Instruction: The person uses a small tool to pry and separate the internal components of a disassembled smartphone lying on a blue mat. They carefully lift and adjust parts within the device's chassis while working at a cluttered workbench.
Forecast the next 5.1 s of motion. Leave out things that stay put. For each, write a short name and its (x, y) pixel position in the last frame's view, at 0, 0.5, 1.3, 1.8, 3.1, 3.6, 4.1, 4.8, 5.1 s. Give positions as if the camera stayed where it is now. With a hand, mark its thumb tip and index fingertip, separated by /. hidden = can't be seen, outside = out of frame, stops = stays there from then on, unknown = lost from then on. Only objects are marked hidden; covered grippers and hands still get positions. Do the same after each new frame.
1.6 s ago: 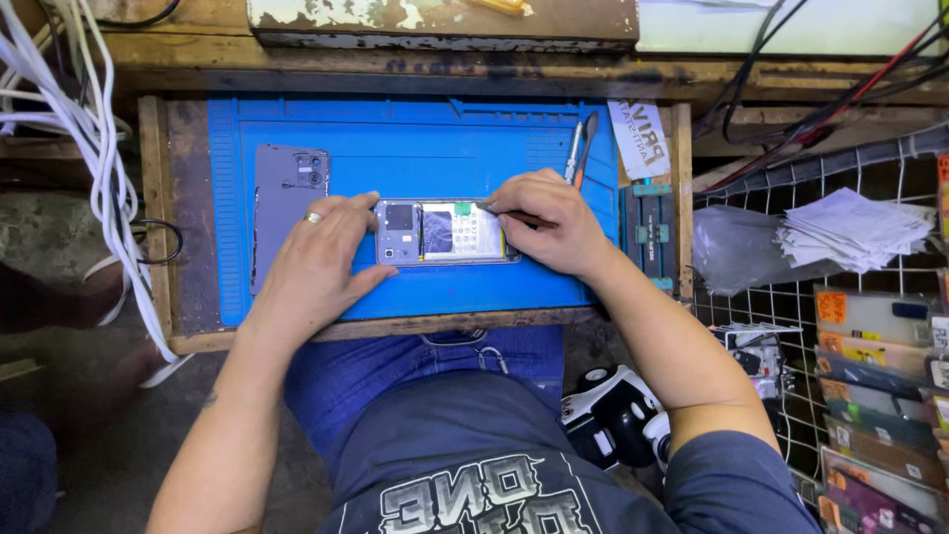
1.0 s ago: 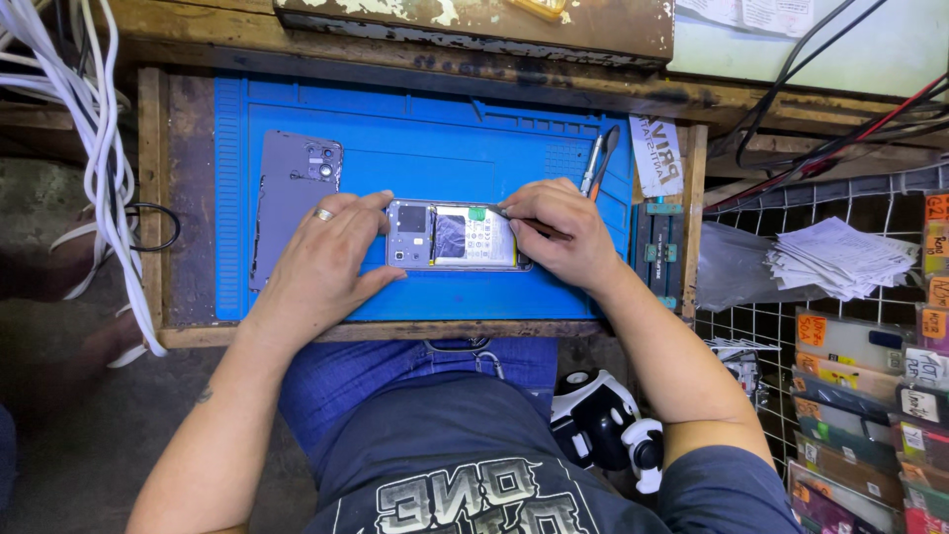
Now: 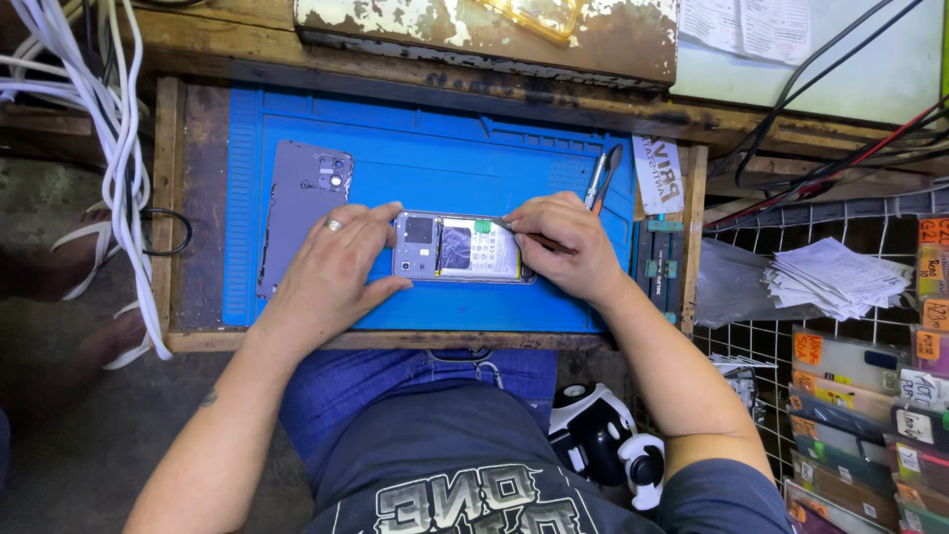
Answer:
brown-handled pry blade: (540, 239) (539, 238) (523, 241) (532, 240) (521, 237) (530, 235) (523, 238) stops
left hand: (403, 288)/(395, 223) (403, 288)/(396, 220) (404, 291)/(396, 229) (404, 289)/(394, 228) (406, 292)/(390, 249) (407, 290)/(395, 232) (408, 292)/(396, 243) (407, 293)/(398, 231) (408, 293)/(390, 252)
right hand: (520, 242)/(518, 232) (520, 239)/(516, 228) (508, 244)/(503, 234) (517, 242)/(515, 232) (506, 241)/(502, 229) (515, 237)/(513, 229) (508, 243)/(506, 233) (504, 240)/(500, 229) (501, 243)/(497, 231)

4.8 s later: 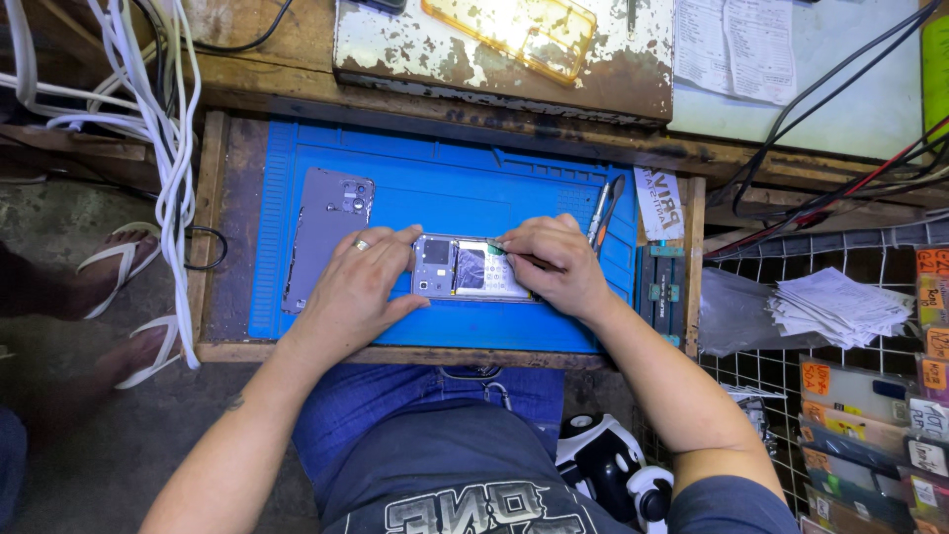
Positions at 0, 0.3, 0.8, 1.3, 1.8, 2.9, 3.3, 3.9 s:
brown-handled pry blade: (529, 258) (527, 257) (529, 260) (531, 258) (524, 259) (507, 260) (519, 260) (549, 241)
left hand: (421, 307)/(415, 249) (422, 306)/(407, 267) (422, 307)/(411, 258) (421, 304)/(408, 264) (422, 304)/(412, 251) (422, 307)/(417, 235) (423, 307)/(412, 261) (433, 277)/(426, 240)
right hand: (513, 260)/(510, 250) (510, 262)/(506, 251) (512, 262)/(508, 252) (516, 262)/(512, 252) (510, 262)/(507, 252) (500, 267)/(495, 254) (503, 265)/(497, 253) (529, 240)/(525, 222)

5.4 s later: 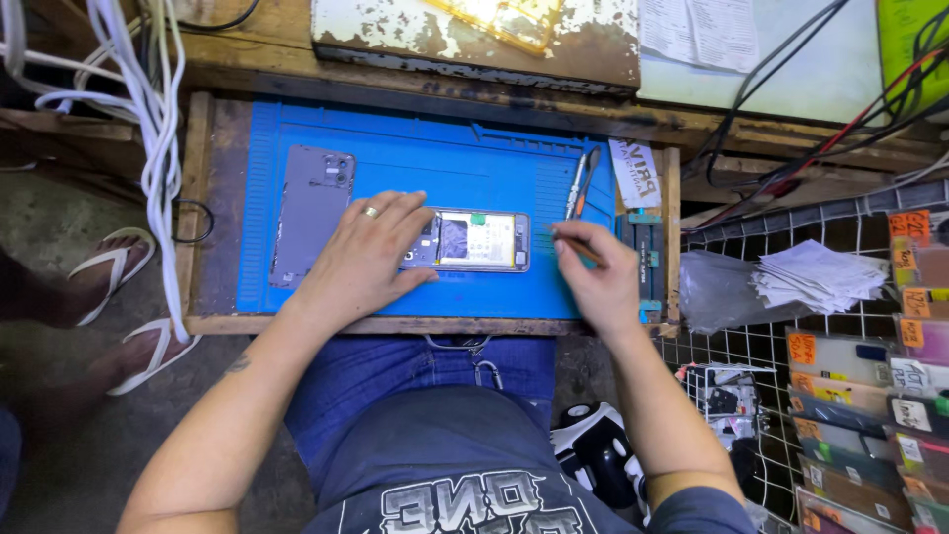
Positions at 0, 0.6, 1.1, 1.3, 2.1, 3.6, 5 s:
brown-handled pry blade: (581, 249) (547, 293) (545, 282) (551, 254) (555, 229) (559, 261) (553, 290)
left hand: (430, 278)/(430, 212) (451, 273)/(461, 205) (448, 274)/(457, 204) (450, 273)/(457, 202) (447, 275)/(455, 205) (318, 242)/(300, 198) (332, 294)/(319, 256)
right hand: (558, 245)/(558, 227) (536, 280)/(542, 271) (533, 268)/(537, 259) (538, 241)/(542, 232) (537, 232)/(537, 224) (578, 290)/(550, 265) (568, 167)/(572, 168)

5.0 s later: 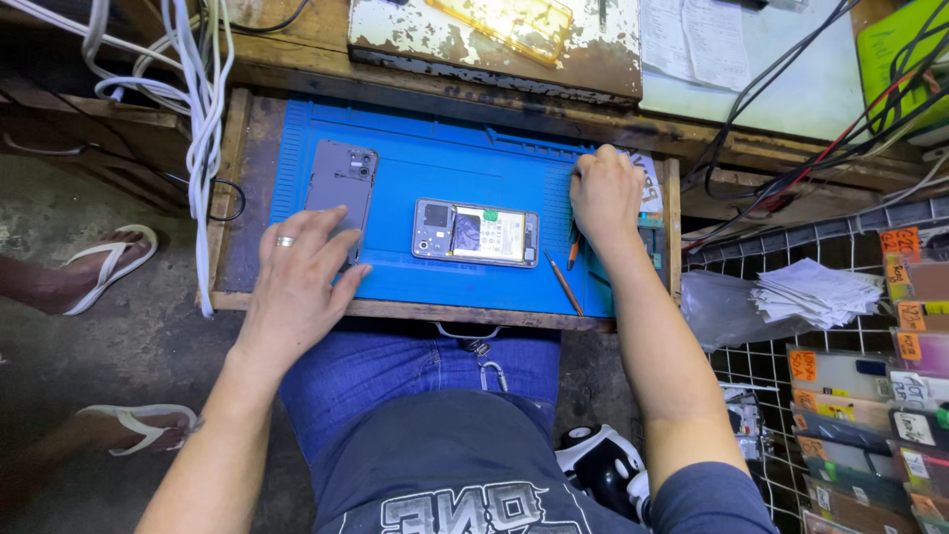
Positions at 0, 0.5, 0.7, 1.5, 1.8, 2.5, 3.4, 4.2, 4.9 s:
left hand: (362, 274)/(353, 237) (345, 254)/(324, 205) (352, 256)/(330, 203) (337, 181)/(335, 178) (325, 179)/(328, 172) (332, 202)/(318, 159) stops
right hand: (578, 174)/(582, 175) (632, 270)/(639, 271) (648, 296)/(654, 296) (458, 250)/(456, 238) (405, 229)/(393, 216) (346, 182)/(343, 181) (334, 178)/(339, 174) (381, 168)/(383, 161) (349, 181)/(357, 180)

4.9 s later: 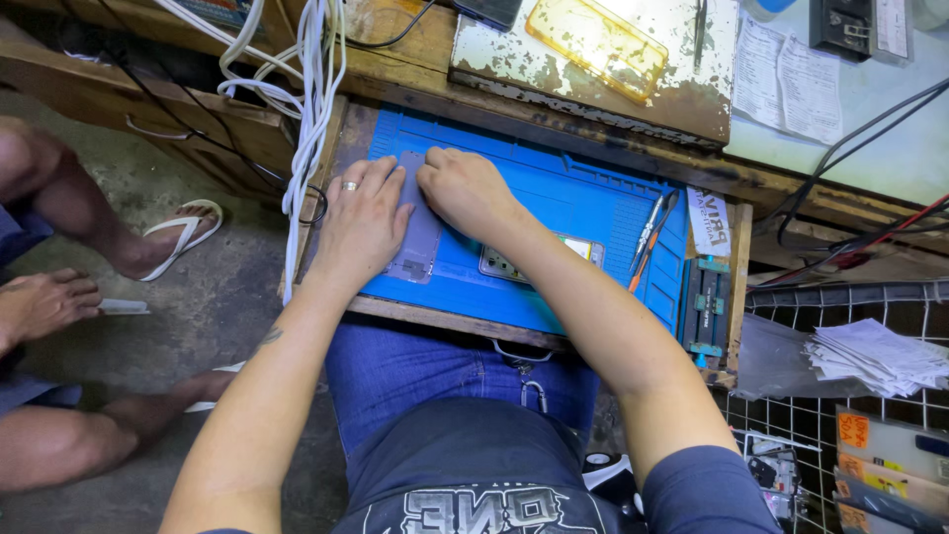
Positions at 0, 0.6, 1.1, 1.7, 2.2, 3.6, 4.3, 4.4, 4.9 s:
silver precision screwdriver: (648, 230) (648, 230) (648, 230) (648, 230) (648, 230) (646, 226) (635, 234) (634, 233) (625, 228)
left hand: (408, 211)/(399, 172) (409, 213)/(400, 174) (410, 211)/(403, 166) (380, 79)/(348, 13) (474, 224)/(472, 189) (504, 285)/(513, 214) stops
right hand: (425, 191)/(432, 190) (445, 189)/(446, 180) (608, 236)/(612, 233) (823, 391)/(841, 381) (753, 378)/(771, 349) (647, 231)/(687, 200) (627, 241)/(664, 218) (626, 240)/(660, 217) (628, 232)/(645, 210)

